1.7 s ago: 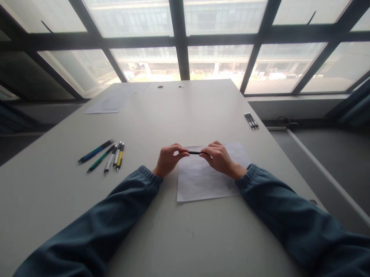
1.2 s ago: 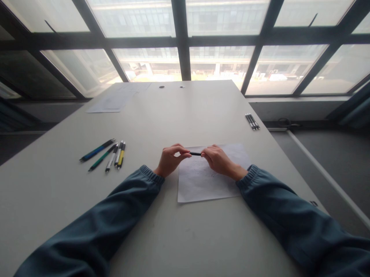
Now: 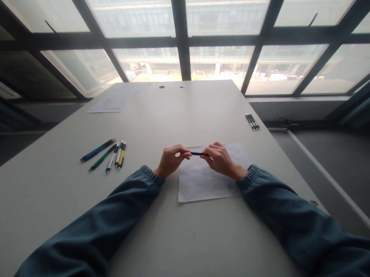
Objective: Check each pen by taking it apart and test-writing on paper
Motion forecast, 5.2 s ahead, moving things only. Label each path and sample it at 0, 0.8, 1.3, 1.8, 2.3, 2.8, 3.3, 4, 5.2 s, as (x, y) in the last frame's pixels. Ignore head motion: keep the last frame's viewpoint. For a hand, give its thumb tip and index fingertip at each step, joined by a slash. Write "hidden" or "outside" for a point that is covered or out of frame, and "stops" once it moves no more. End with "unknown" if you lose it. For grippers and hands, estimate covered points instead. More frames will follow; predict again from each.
black pen: (200, 154) (199, 155) (199, 154) (199, 154) (199, 154) (200, 152) (199, 149) (201, 150) (224, 146)
left hand: (193, 154)/(190, 154) (192, 156)/(191, 154) (187, 150)/(182, 160) (192, 154)/(191, 151) (190, 152)/(186, 157) (189, 150)/(186, 153) (188, 149)/(185, 149) (188, 149)/(185, 149) (193, 157)/(196, 148)
right hand: (201, 156)/(204, 158) (200, 157)/(203, 159) (200, 156)/(202, 157) (201, 154)/(204, 157) (200, 155)/(203, 157) (201, 154)/(204, 155) (202, 153)/(203, 151) (201, 153)/(203, 151) (210, 142)/(212, 144)

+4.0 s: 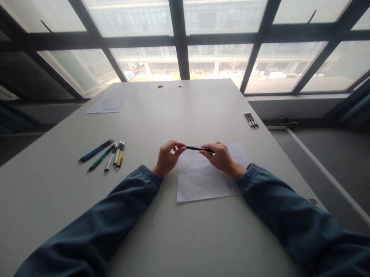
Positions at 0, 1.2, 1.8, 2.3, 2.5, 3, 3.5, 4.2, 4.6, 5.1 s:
black pen: (199, 149) (223, 145) (221, 144) (219, 145) (219, 144) (221, 143) (208, 156) (198, 146) (196, 144) (195, 142)
left hand: (187, 148)/(184, 148) (192, 156)/(195, 147) (196, 163)/(197, 151) (196, 163)/(197, 152) unknown
right hand: (200, 152)/(202, 150) (208, 140)/(211, 143) (208, 147)/(211, 149) (208, 148)/(212, 150) (210, 148)/(213, 150) (205, 144)/(213, 149) (199, 160)/(198, 155) (211, 140)/(205, 144) (210, 141)/(207, 141) (211, 142)/(207, 142)

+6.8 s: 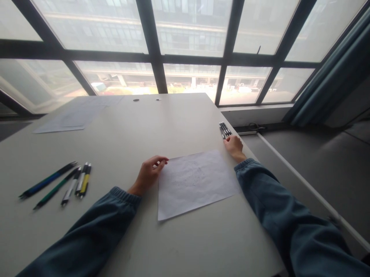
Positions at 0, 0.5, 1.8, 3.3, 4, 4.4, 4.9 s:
yellow pen with black grip: (86, 182) (86, 182) (86, 182) (86, 182) (86, 182) (105, 174) (134, 163)
left hand: (165, 161)/(168, 161) (166, 161)/(168, 162) (164, 160)/(167, 161) (118, 156)/(117, 154) (93, 174)/(83, 175) unknown
right hand: (225, 141)/(226, 143) (225, 137)/(226, 139) (226, 137)/(226, 138) (196, 154)/(192, 155) stops

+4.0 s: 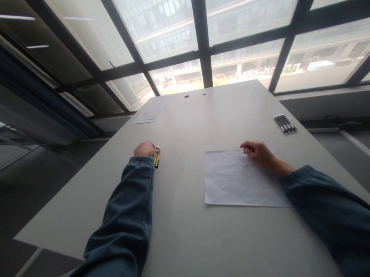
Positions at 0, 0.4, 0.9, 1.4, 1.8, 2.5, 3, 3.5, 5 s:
yellow pen with black grip: (157, 159) (170, 156) (193, 149) (221, 150) (223, 146) stops
right hand: (245, 149)/(240, 149) (245, 149)/(240, 149) (245, 148)/(240, 148) (235, 152)/(234, 151) (238, 146)/(236, 144) stops

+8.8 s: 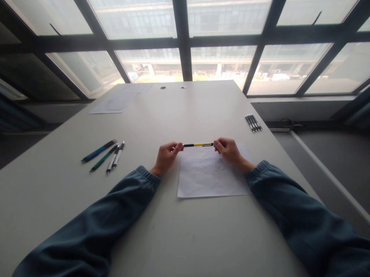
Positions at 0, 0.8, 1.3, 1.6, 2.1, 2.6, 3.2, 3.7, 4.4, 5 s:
left hand: (183, 144)/(184, 150) (183, 144)/(184, 150) (183, 144)/(183, 151) (182, 144)/(183, 151) (182, 144)/(183, 152) (183, 144)/(183, 150) (186, 148)/(184, 140) (184, 147)/(184, 146) (184, 148)/(184, 149) (184, 149)/(185, 150)

